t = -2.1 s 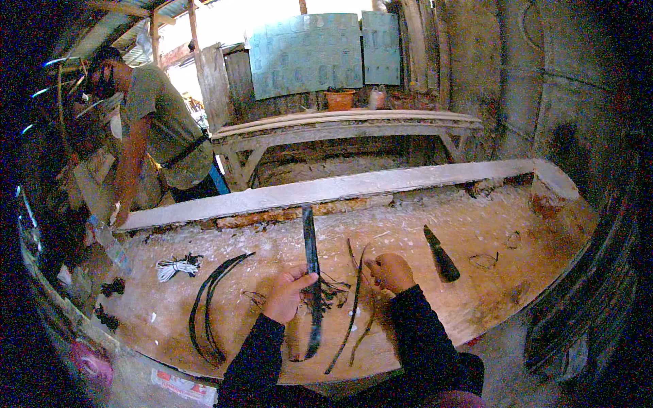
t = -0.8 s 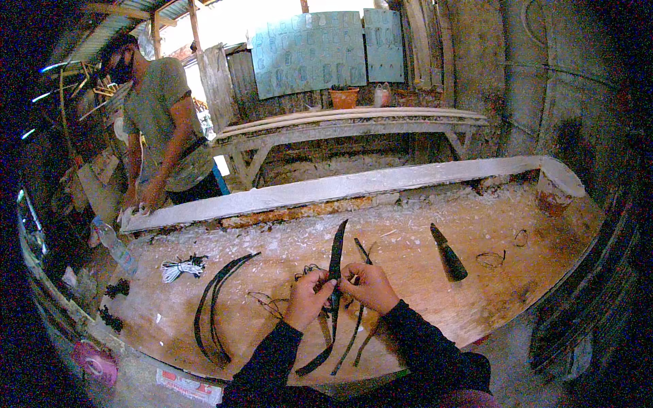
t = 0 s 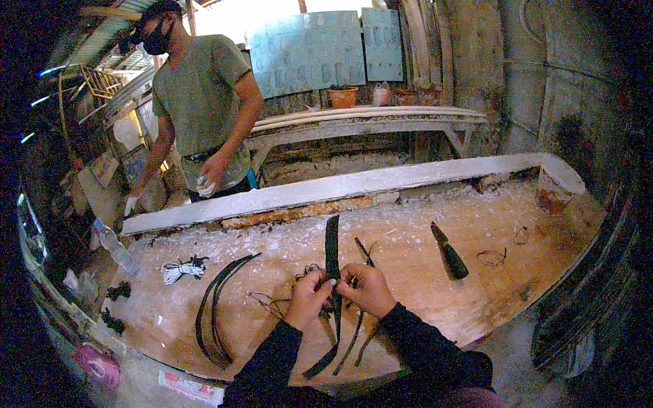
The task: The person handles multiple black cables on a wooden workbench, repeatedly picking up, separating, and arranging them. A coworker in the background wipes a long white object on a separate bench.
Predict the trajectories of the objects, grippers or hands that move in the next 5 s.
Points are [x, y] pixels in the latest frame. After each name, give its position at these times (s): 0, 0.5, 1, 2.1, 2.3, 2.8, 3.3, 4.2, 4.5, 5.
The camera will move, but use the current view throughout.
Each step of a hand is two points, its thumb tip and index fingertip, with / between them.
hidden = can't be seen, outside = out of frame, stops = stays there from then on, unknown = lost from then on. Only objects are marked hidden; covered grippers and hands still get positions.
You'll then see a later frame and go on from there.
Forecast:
wide black cable strip: [335, 289] [336, 289] [344, 288] [245, 279] [267, 272] [319, 282] [336, 285] stops
thin black cable strip: hidden hidden hidden [384, 262] [372, 283] [367, 295] [360, 303] stops
left hand: [333, 280]/[335, 279] [330, 279]/[333, 277] [318, 274]/[322, 271] [233, 251]/[238, 252] [267, 253]/[270, 256] [323, 276]/[321, 278] [332, 282]/[333, 281] stops
right hand: [339, 285]/[345, 283] [342, 283]/[344, 283] [345, 280]/[352, 282] [402, 235]/[402, 242] [376, 253]/[377, 259] [362, 265]/[372, 267] [339, 282]/[345, 284] [342, 283]/[350, 285] [340, 282]/[347, 284] [341, 279]/[343, 279]

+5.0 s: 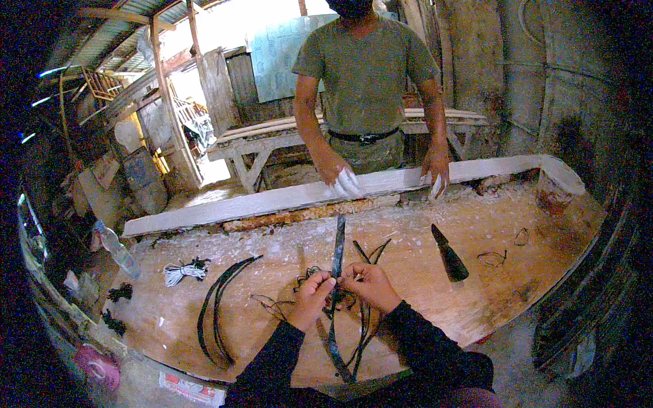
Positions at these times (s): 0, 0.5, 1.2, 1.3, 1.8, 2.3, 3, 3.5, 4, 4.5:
wide black cable strip: [335, 286] [333, 297] [252, 281] [253, 282] [235, 283] [255, 286] [299, 291] [304, 279] [295, 273] [317, 272]
thin black cable strip: hidden [350, 269] [404, 242] [419, 241] [456, 235] [377, 261] [379, 289] [380, 295] stops
left hand: [334, 280]/[336, 280] [320, 271]/[326, 273] [220, 255]/[225, 254] [218, 257]/[224, 255] [213, 257]/[218, 255] [237, 255]/[243, 253] [324, 277]/[322, 277] [314, 271]/[311, 270] [303, 266]/[303, 263] [314, 274]/[314, 270]
right hand: [343, 280]/[344, 281] [355, 276]/[361, 275] [417, 229]/[416, 236] [433, 227]/[429, 232] [466, 229]/[454, 223] [377, 256]/[379, 259] [380, 239]/[362, 252] [359, 277]/[352, 266] [374, 262]/[369, 264] [418, 229]/[412, 217]

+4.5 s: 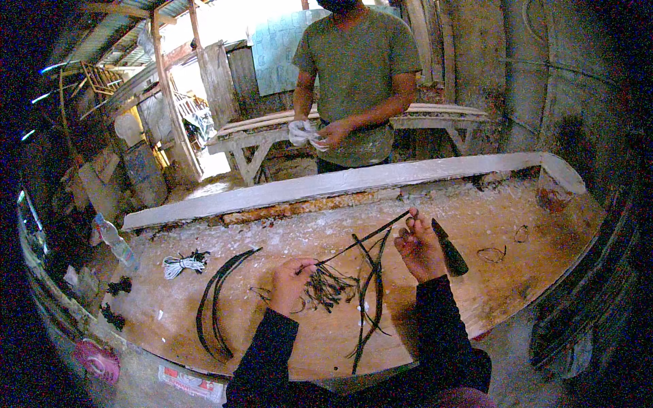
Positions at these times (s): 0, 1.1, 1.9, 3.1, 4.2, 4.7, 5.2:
wide black cable strip: [316, 265] [332, 273] [324, 258] [321, 252] [318, 268] stops
left hand: [313, 267]/[314, 262] [331, 275]/[333, 274] [330, 273]/[333, 274] [327, 268]/[331, 271] [336, 276]/[339, 276] [329, 269]/[334, 272] [330, 273]/[330, 272]
right hand: [419, 223]/[412, 211] [339, 278]/[341, 276] [336, 280]/[339, 277] [352, 269]/[349, 252] [354, 271]/[354, 270] [343, 278]/[342, 274] [344, 277]/[340, 279]

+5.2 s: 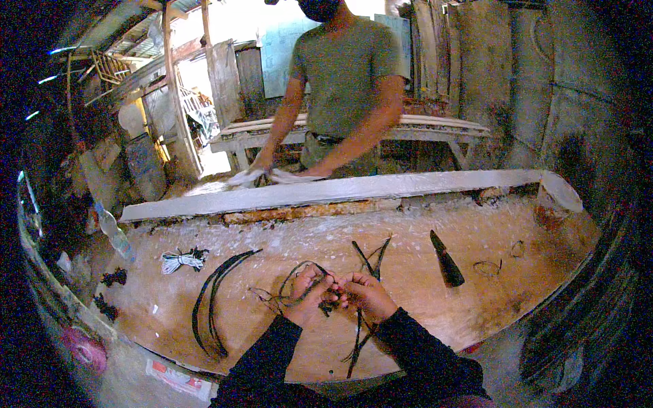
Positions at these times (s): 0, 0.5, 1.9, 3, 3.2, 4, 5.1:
wide black cable strip: [318, 271] [319, 270] [328, 260] [340, 274] [341, 275] [339, 278] [334, 276]
left hand: [330, 278]/[330, 276] [329, 276]/[330, 277] [330, 277]/[331, 277] [331, 280]/[324, 277] [335, 283]/[330, 281] [336, 284]/[328, 274] [334, 284]/[320, 264]
right hand: [343, 282]/[340, 284] [345, 279]/[344, 280] [347, 298]/[342, 290] [340, 286]/[341, 281] [342, 282]/[344, 281] [346, 281]/[345, 280] [339, 286]/[341, 283]

